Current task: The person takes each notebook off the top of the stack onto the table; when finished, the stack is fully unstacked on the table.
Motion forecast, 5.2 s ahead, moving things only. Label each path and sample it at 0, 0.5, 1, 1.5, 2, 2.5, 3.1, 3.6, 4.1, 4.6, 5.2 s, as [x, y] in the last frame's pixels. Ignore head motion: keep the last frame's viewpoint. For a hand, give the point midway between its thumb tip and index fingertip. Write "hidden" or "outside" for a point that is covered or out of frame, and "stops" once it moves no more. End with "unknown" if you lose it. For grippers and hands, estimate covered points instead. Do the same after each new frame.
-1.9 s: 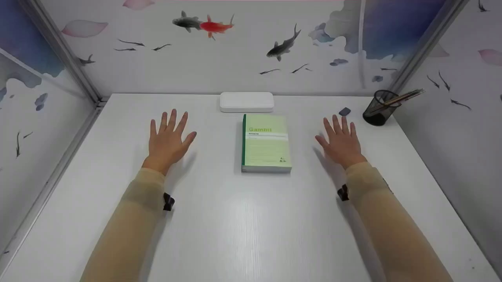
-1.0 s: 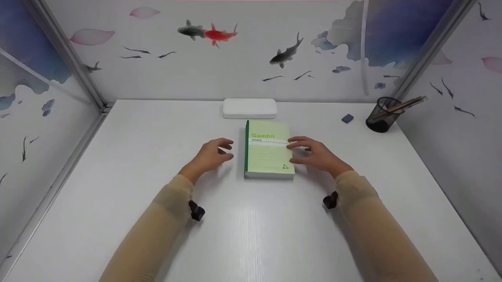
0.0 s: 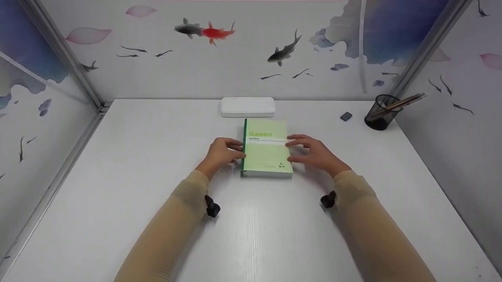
green Gambit notebook: [266, 145] [256, 144] [245, 141] [214, 141] [212, 150] stops
beige Gambit notebook: hidden [267, 145] [267, 145] [267, 145] [267, 145] [267, 145] [267, 145] [267, 146] [266, 146] [262, 145] [245, 143]
left hand: [248, 151] [238, 148] [226, 145] [197, 146] [196, 155] [198, 161] [236, 157] [250, 156] [247, 157] [243, 155] [225, 152]

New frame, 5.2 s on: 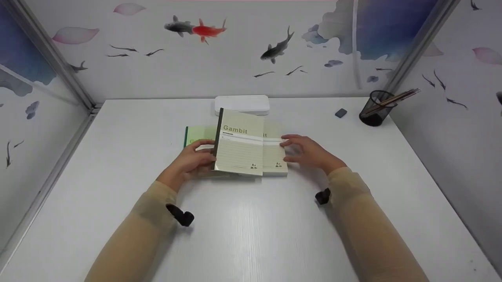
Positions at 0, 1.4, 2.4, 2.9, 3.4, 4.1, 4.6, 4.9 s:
beige Gambit notebook: [239, 142] [152, 147] [153, 152] stops
left hand: [219, 151] [134, 158] [139, 166] [188, 150] [235, 153] [243, 158] stops

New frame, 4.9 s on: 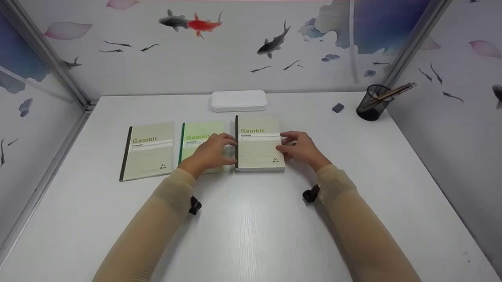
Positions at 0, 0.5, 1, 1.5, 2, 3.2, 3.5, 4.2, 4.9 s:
beige Gambit notebook: [260, 141] [263, 141] [269, 142] [285, 140] [306, 137] [307, 144] stops
right hand: [282, 142] [286, 142] [292, 142] [309, 137] [329, 136] [326, 149] [322, 147] [291, 142] [281, 145]

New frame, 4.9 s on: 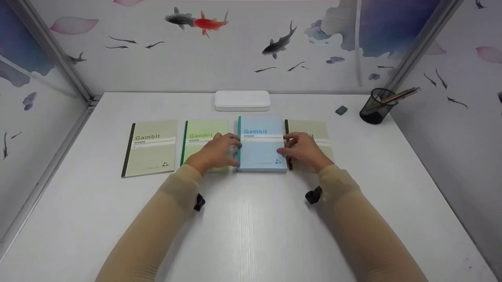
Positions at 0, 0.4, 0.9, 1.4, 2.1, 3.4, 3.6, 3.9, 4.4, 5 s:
blue Gambit notebook: [262, 142] [262, 141] [264, 142] [266, 143] [288, 141] [362, 145] [363, 148] stops
right hand: [284, 145] [284, 146] [287, 146] [292, 145] [313, 143] [384, 149] [384, 152] [385, 152] [378, 158] [368, 153]

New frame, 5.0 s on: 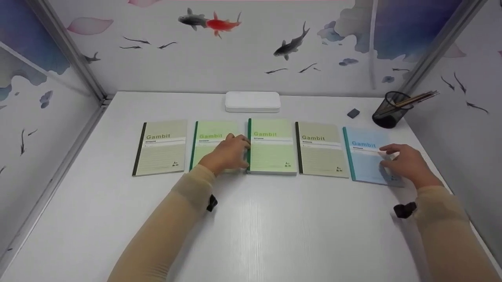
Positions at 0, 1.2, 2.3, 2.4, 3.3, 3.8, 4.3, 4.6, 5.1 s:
green Gambit notebook: [271, 145] [271, 145] [271, 145] [272, 144] [272, 145] [281, 148] [285, 149] [290, 151] [289, 169]
right hand: [381, 158] [303, 145] [293, 149] [293, 149] [294, 147] [304, 146] [309, 146] [315, 149] [315, 168]

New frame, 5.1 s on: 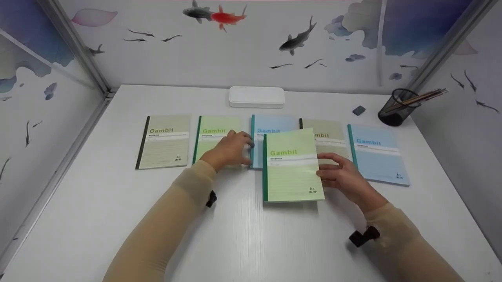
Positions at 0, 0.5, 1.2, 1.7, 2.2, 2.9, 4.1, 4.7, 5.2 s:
green Gambit notebook: [292, 165] [284, 195] [281, 211] stops
right hand: [318, 165] [311, 191] [307, 208] [304, 215] [303, 191] [300, 146] [296, 141] [298, 141] [303, 140]

